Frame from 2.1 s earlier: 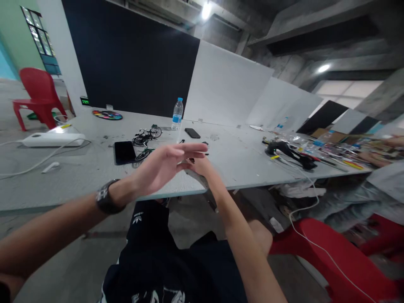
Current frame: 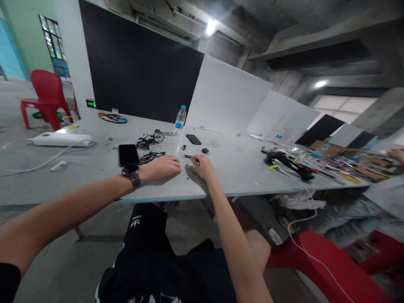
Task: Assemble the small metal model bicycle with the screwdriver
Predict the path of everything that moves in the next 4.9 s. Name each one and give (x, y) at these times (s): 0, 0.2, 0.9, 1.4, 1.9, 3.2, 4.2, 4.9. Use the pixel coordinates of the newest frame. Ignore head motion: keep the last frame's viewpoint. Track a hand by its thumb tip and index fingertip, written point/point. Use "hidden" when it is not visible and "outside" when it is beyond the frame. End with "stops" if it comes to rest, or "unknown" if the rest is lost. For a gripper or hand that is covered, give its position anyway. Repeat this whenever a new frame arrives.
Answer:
small black screwdriver: (196, 162) (196, 161) (196, 162) (196, 163) (196, 161) (189, 167) (188, 165) (191, 165)
left hand: (176, 172)/(180, 173) (176, 169)/(182, 171) (173, 167)/(176, 170) (176, 170)/(175, 174) (178, 163)/(178, 164) (182, 161)/(178, 164) (182, 161)/(179, 161) (180, 163)/(178, 165)
right hand: (192, 159)/(191, 161) (192, 159)/(191, 161) (192, 160)/(189, 161) (192, 160)/(189, 161) (192, 158)/(189, 159) (185, 163)/(181, 163) (184, 162)/(181, 162) (188, 160)/(185, 161)

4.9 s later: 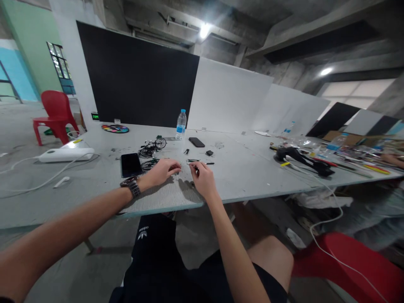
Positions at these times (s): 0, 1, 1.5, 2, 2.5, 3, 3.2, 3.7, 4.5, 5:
left hand: (183, 170)/(181, 171) (184, 174)/(177, 176) (182, 163)/(181, 165) (179, 162)/(179, 163) (178, 161)/(179, 162) (176, 160)/(177, 161) (176, 159)/(176, 161) (178, 162)/(178, 163) stops
right hand: (191, 166)/(188, 166) (188, 171)/(185, 172) (181, 161)/(181, 167) (181, 159)/(179, 164) (181, 159)/(180, 167) (180, 159)/(179, 166) (181, 160)/(182, 164) (185, 165)/(185, 169) stops

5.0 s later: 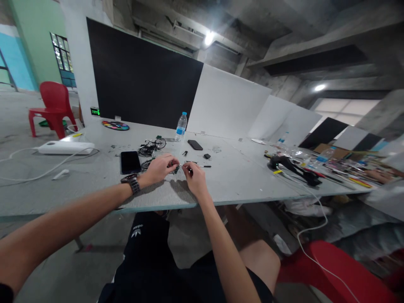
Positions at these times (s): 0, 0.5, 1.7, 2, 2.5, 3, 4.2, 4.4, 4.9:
small metal model bicycle: (153, 165) (153, 165) (153, 165) (153, 165) (153, 165) (153, 165) (153, 165) (167, 167) (166, 166)
left hand: (178, 165)/(177, 165) (178, 165)/(178, 166) (183, 166)/(180, 169) (183, 166)/(180, 168) (184, 166)/(182, 166) (184, 166)/(183, 164) (172, 163)/(163, 160) (173, 168)/(166, 162) (175, 169)/(169, 160)
right hand: (184, 166)/(182, 169) (185, 166)/(182, 168) (180, 171)/(178, 174) (179, 173)/(176, 175) (179, 172)/(176, 175) (180, 171)/(177, 176) stops

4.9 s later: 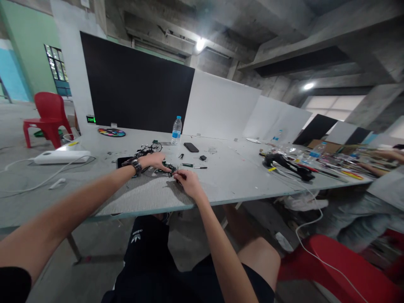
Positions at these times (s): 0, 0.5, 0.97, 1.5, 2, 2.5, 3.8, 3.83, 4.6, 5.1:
small metal model bicycle: (161, 169) (159, 166) (159, 164) (160, 166) (162, 164) (166, 157) (170, 160) stops
left hand: (171, 172)/(165, 164) (171, 174)/(168, 162) (171, 171)/(170, 159) (174, 160)/(170, 161) (172, 159)/(171, 161) (176, 153)/(176, 152) (173, 159)/(174, 158) stops

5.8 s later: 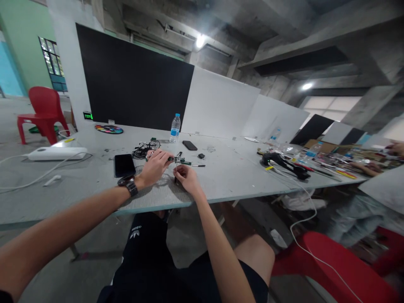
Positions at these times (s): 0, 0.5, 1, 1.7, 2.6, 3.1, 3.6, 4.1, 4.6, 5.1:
small metal model bicycle: (170, 157) (169, 157) (169, 158) (167, 156) (164, 153) (163, 163) (165, 167) stops
small black screwdriver: (176, 173) (177, 172) (176, 169) (180, 172) (190, 167) (185, 163) (185, 160) (185, 157) (183, 158) (181, 158)
left hand: (171, 161)/(174, 159) (172, 160)/(173, 159) (172, 160)/(173, 158) (169, 156)/(170, 155) (168, 151)/(168, 149) (176, 158)/(176, 154) (176, 161)/(175, 161) (174, 173)/(174, 168) stops
right hand: (173, 171)/(175, 172) (176, 170)/(178, 170) (171, 173)/(178, 172) (175, 170)/(176, 171) (185, 163)/(182, 162) (176, 160)/(183, 168) unknown

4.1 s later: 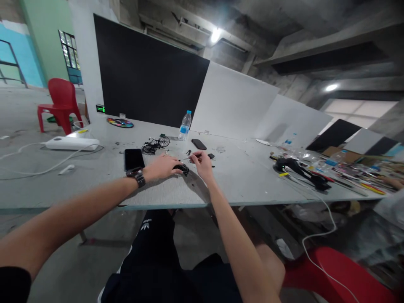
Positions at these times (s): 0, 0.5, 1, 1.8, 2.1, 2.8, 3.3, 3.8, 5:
small black screwdriver: (196, 157) (193, 157) (192, 157) (189, 158) (189, 157) (197, 156) (202, 158) (212, 159) (200, 163)
right hand: (192, 151)/(193, 153) (191, 155)/(190, 153) (189, 157)/(187, 152) (190, 155)/(187, 152) (187, 158)/(188, 151) (192, 164)/(194, 150) (199, 164)/(202, 151) (205, 163)/(210, 153) (197, 169)/(198, 157)

